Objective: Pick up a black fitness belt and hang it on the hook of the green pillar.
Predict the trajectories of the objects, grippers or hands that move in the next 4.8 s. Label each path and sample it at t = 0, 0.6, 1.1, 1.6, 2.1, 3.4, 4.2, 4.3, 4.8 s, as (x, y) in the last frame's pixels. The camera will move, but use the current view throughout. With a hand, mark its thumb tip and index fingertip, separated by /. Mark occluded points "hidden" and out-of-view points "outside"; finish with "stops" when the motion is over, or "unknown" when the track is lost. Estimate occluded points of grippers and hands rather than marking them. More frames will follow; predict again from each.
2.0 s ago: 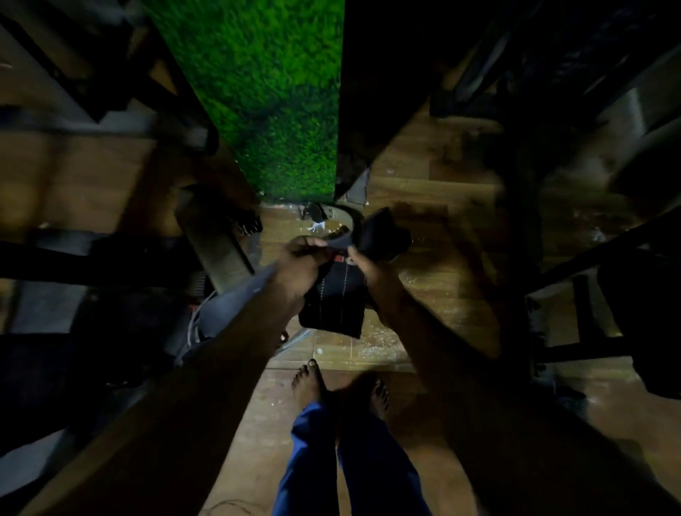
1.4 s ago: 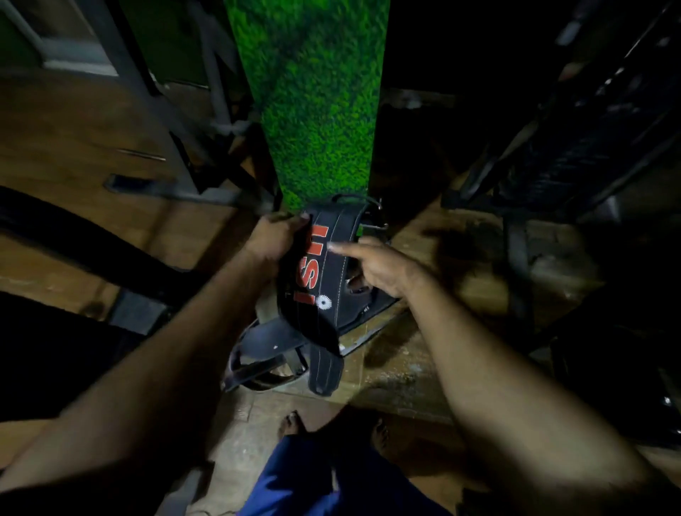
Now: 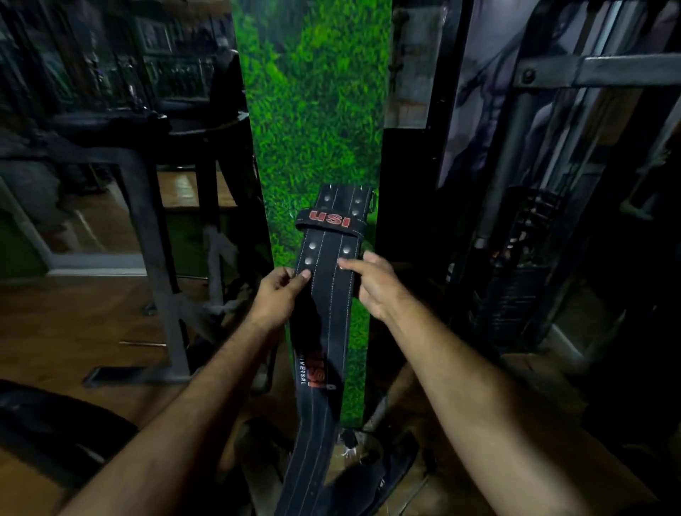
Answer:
black belt with red USI logo: (321, 346) (369, 234) (361, 189) (354, 219) (361, 242) (350, 258) (327, 182) (323, 186) (317, 211)
left hand: (307, 273)/(298, 284) (354, 148)/(363, 148) (352, 205)/(350, 213) (335, 254)/(334, 251) (350, 183)/(352, 198) (328, 160)/(335, 171) (293, 59)/(293, 78) (291, 63)/(289, 85) (300, 96)/(298, 110)
right hand: (335, 265)/(338, 256) (368, 111)/(380, 94) (423, 43)/(432, 44) (402, 74)/(413, 72) (383, 110)/(391, 107) (343, 148)/(349, 148) (312, 145)/(318, 139) (308, 146)/(315, 140) (325, 286)/(339, 277)

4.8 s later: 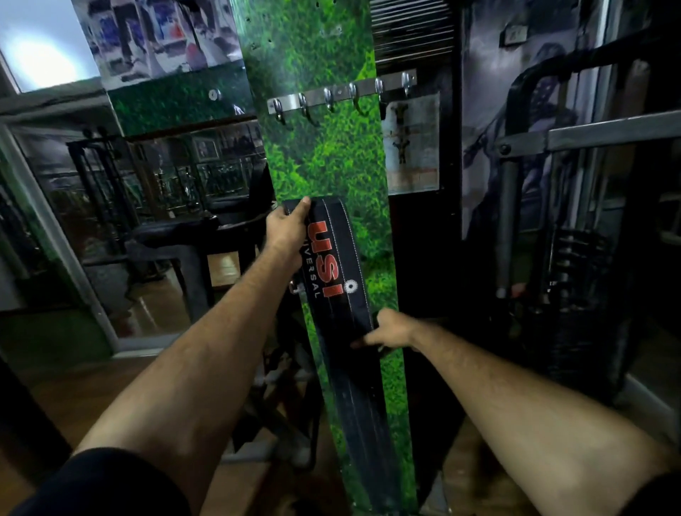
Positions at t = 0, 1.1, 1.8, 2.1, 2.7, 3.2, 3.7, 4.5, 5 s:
black belt with red USI logo: (334, 282) (324, 369) (340, 340) (361, 336) (427, 285) (431, 235) (425, 220) (421, 247) (418, 267)
left hand: (312, 200)/(312, 208) (305, 270)/(320, 294) (323, 242)/(323, 244) (345, 205)/(361, 216) (385, 159)/(392, 175) (394, 116)/(404, 124) (389, 104)/(397, 115) (408, 191)/(408, 192) (415, 275)/(410, 287)
right hand: (348, 346)/(361, 336) (338, 263)/(333, 266) (347, 228)/(350, 229) (374, 219)/(371, 221) (429, 164)/(419, 178) (444, 103)/(441, 125) (431, 91)/(422, 109) (418, 190)/(418, 198) (418, 270)/(420, 270)

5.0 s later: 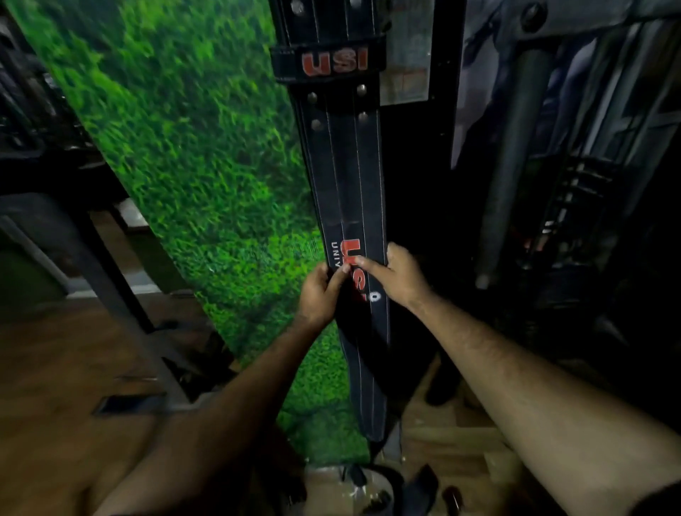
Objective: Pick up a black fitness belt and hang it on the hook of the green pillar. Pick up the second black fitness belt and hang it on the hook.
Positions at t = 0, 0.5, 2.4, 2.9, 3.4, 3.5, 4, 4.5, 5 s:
black belt with red USI logo: (356, 250) (359, 290) hidden hidden hidden hidden (310, 293) stops
left hand: (349, 265)/(345, 277) (356, 342)/(352, 346) outside unknown
right hand: (353, 259)/(360, 252) (359, 345)/(376, 354) outside outside outside outside (319, 511)/(321, 513) (270, 419)/(281, 409) (233, 341)/(230, 341)

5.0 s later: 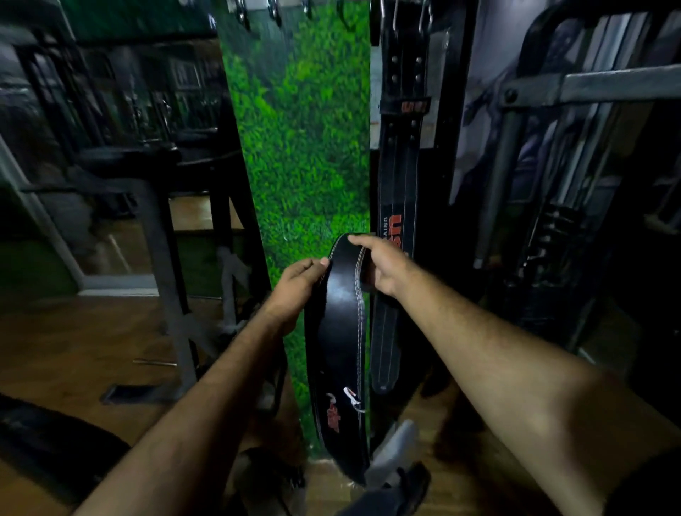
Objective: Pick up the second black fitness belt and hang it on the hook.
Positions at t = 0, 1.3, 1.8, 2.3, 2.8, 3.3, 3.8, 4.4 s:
black belt with red star logo: (338, 351) (342, 263) (330, 247) (321, 256) (322, 265) (339, 287) (337, 289) (325, 283)
left hand: (331, 257)/(330, 274) (332, 127)/(339, 151) (333, 164)/(337, 179) (320, 244)/(322, 246) (328, 129)/(337, 139) (309, 117)/(314, 131) (300, 162)/(302, 173) (292, 147)/(294, 157)
right hand: (346, 242)/(343, 244) (320, 92)/(330, 107) (319, 60)/(326, 67) (316, 95)/(319, 97) (328, 79)/(329, 103) (323, 183)/(340, 207) (316, 260)/(344, 264) (315, 285)/(334, 274)

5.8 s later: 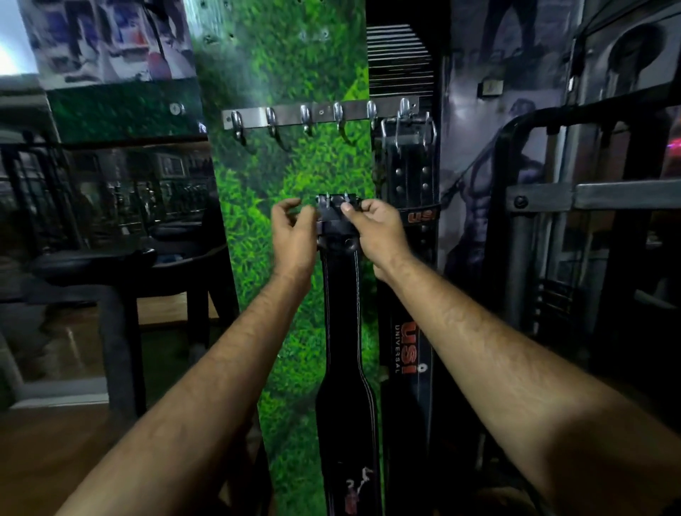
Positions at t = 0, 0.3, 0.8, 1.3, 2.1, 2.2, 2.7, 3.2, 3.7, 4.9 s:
black belt with red star logo: (347, 399) (386, 369) (379, 342) (354, 342) (383, 345) (390, 354) (391, 340) (392, 350) (392, 406) (385, 360)
left hand: (312, 210)/(310, 207) (332, 197)/(344, 204) (344, 152)/(355, 163) (352, 140)/(363, 151) (372, 267)/(374, 269) (374, 297)/(375, 300) (372, 367)/(375, 369) (375, 431)/(382, 431) (382, 508)/outside outside
right hand: (344, 209)/(350, 214) (353, 205)/(361, 206) (364, 160)/(373, 176) (369, 149)/(375, 167) (367, 283)/(368, 287) (367, 309)/(370, 307) (377, 374)/(376, 361) (382, 451)/(381, 429) outside/(386, 501) outside

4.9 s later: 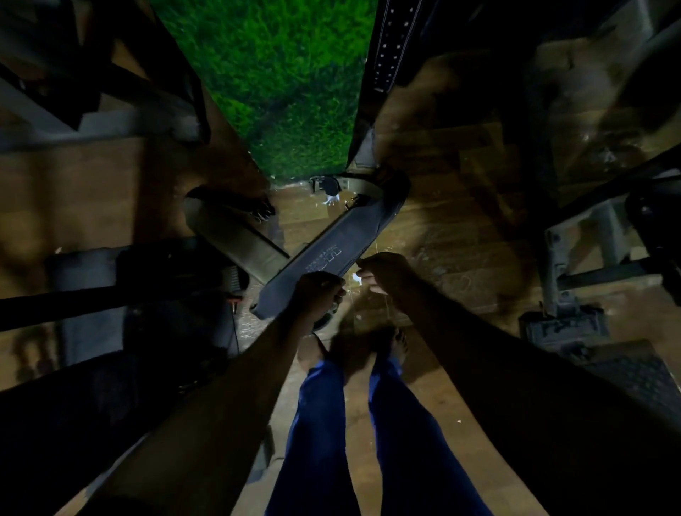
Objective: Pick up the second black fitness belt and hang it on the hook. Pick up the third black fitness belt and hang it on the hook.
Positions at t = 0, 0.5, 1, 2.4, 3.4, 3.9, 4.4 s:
black Iron Blast belt: (306, 316) (306, 316) (335, 274) (348, 246) hidden hidden hidden
left hand: (343, 284)/(345, 289) (346, 292)/(348, 292) (342, 264)/(334, 257) (338, 192)/(338, 221) unknown
right hand: (357, 264)/(358, 269) (361, 277)/(360, 282) (351, 264)/(348, 263) (391, 214)/(381, 216) unknown

